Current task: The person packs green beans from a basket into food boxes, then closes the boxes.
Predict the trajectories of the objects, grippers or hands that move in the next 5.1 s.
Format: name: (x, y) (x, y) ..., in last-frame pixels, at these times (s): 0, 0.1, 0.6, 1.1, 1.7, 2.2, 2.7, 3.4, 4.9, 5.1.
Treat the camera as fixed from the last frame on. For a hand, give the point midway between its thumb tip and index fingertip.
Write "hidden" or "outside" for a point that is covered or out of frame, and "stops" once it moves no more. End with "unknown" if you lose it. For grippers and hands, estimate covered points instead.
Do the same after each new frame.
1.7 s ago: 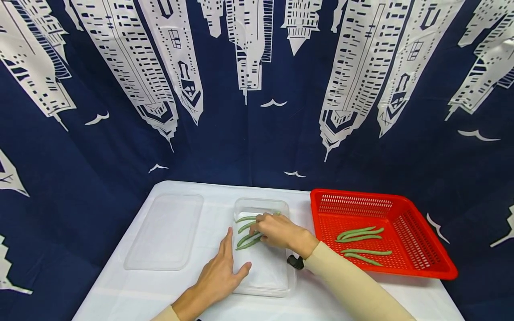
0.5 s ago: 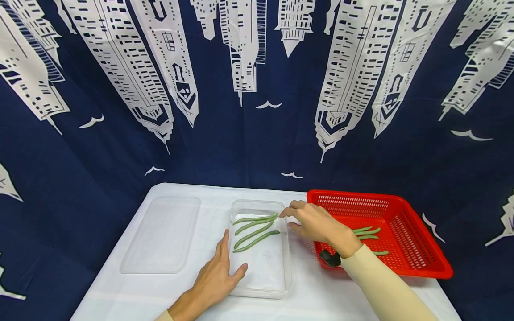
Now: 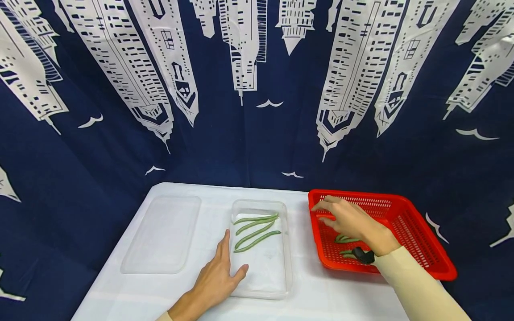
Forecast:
green bean: (341, 236) (341, 236) (341, 236) (356, 233) (357, 235) (355, 229) (354, 226) (343, 222) (275, 234) (266, 236)
right hand: (322, 217) (329, 218) (353, 228) (360, 235) (365, 237) (363, 231) (362, 228) (351, 225) (286, 235) (276, 238)

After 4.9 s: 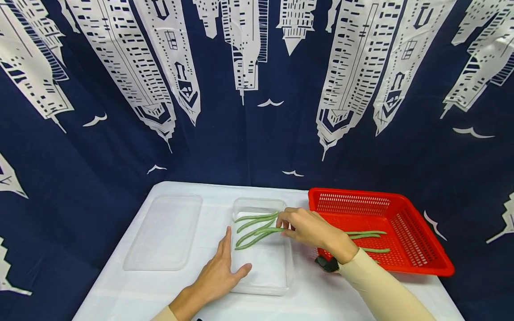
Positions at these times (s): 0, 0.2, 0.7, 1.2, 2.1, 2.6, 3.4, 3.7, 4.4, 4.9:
green bean: (276, 230) (267, 231) (254, 238) (252, 242) stops
right hand: (286, 232) (277, 234) (264, 238) (262, 241) (270, 236) (289, 227) (329, 218) (342, 221) (360, 227) (366, 232)

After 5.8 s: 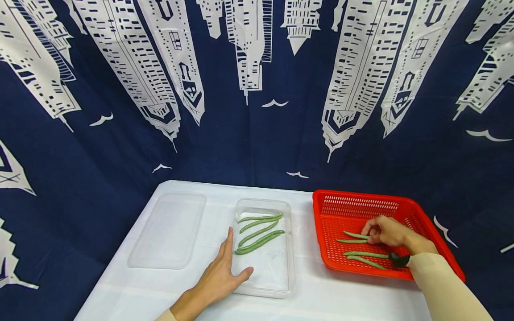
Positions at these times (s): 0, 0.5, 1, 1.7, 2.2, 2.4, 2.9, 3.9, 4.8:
green bean: (365, 237) (364, 235) (357, 227) (337, 224) (309, 228) (301, 230) (282, 235) (262, 244) (257, 250)
right hand: (372, 240) (369, 238) (361, 232) (337, 227) (315, 230) (308, 232) (290, 237) (270, 244) (265, 247)

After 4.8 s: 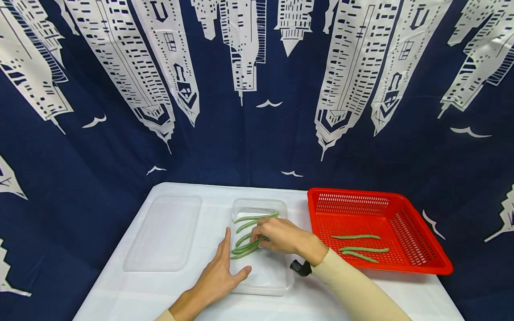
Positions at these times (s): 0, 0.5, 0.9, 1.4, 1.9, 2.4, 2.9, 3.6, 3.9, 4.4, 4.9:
green bean: (356, 237) (356, 237) (356, 237) (356, 237) (356, 237) (356, 237) (354, 232) (352, 225) (347, 220) (330, 217) (300, 224)
right hand: (263, 246) (270, 241) (285, 236) (317, 225) (345, 227) (355, 236) unknown

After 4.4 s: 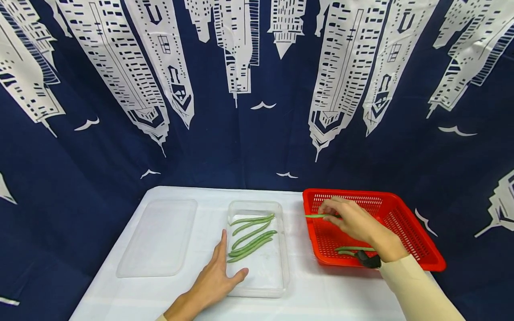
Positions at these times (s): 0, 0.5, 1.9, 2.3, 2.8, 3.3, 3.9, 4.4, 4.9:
green bean: (325, 216) (296, 223) (249, 252) (247, 258) stops
right hand: (328, 218) (300, 226) (254, 249) (253, 248) (263, 241) (292, 230) (334, 231) (348, 245) (354, 250)

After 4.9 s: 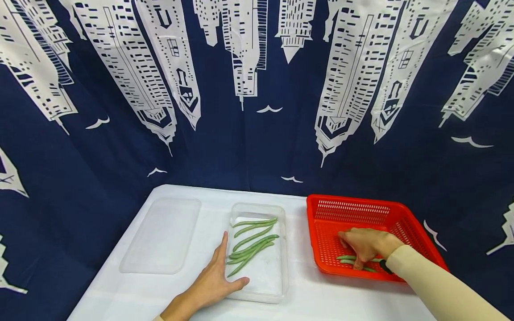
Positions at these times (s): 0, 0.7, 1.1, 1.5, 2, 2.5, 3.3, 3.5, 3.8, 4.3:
green bean: (358, 265) (360, 248) (359, 247) (359, 239) (356, 232) (347, 225) (326, 223) (319, 226) (307, 231) (284, 239)
right hand: (356, 260) (362, 248) (364, 245) (361, 237) (354, 230) (346, 225) (330, 225) (323, 228) (311, 234) (289, 240)

